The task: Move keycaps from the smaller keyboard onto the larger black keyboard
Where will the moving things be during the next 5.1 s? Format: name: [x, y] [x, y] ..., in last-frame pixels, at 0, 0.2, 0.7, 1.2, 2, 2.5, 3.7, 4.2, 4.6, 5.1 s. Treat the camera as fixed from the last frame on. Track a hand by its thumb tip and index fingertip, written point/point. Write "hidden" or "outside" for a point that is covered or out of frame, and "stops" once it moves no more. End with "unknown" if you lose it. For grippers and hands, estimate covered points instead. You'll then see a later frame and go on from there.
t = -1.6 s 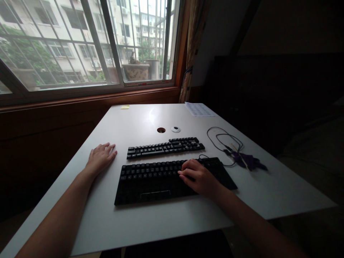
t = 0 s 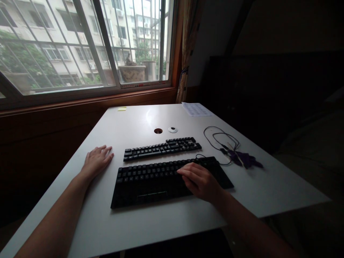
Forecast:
right hand: [185, 178]/[177, 174] [186, 174]/[178, 170] [184, 176]/[178, 175] [184, 176]/[177, 175] [183, 176]/[176, 177] [180, 181]/[170, 179] [179, 143]/[174, 143] [172, 142]/[167, 143] [169, 142]/[165, 142] [167, 139]/[164, 138]

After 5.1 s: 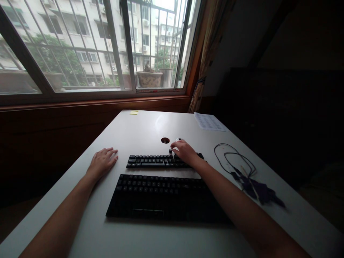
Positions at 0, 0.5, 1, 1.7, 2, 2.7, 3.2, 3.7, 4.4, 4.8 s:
black keycap: [170, 150] [170, 150] [179, 177] [182, 193] [181, 193] [182, 191] hidden hidden hidden hidden
right hand: [173, 149]/[171, 148] [171, 150]/[168, 147] [182, 178]/[181, 175] [183, 192]/[180, 192] [184, 193]/[179, 197] [184, 194]/[181, 195] [186, 194]/[181, 192] [186, 195]/[181, 193] [183, 203]/[174, 195] [184, 200]/[175, 193]

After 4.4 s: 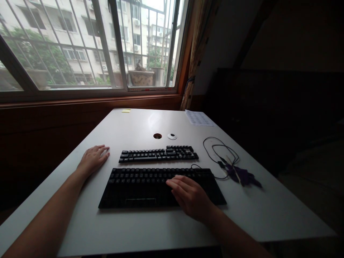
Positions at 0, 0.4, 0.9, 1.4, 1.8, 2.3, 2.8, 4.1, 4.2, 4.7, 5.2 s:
right hand: [174, 191]/[165, 185] [175, 189]/[166, 183] [176, 189]/[166, 182] [179, 186]/[170, 176] [178, 187]/[169, 177] [177, 186]/[167, 180] [182, 184]/[173, 182] [191, 169]/[183, 166] [187, 164]/[181, 162] [175, 147]/[172, 146] [173, 147]/[170, 146]

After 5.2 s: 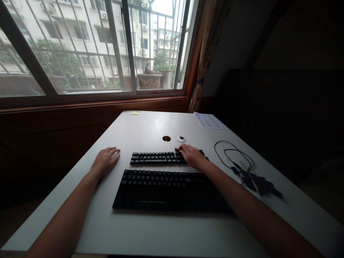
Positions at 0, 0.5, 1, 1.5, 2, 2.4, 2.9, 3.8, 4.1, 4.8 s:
black keycap: [177, 149] [174, 148] [174, 149] [177, 154] [190, 182] stops
right hand: [182, 150]/[179, 150] [177, 145]/[175, 144] [176, 147]/[173, 145] [178, 156]/[178, 154] [193, 184]/[192, 181] [195, 184]/[193, 183] [193, 184]/[189, 186] [193, 187]/[188, 188] [200, 183]/[194, 181] [215, 179]/[214, 170]

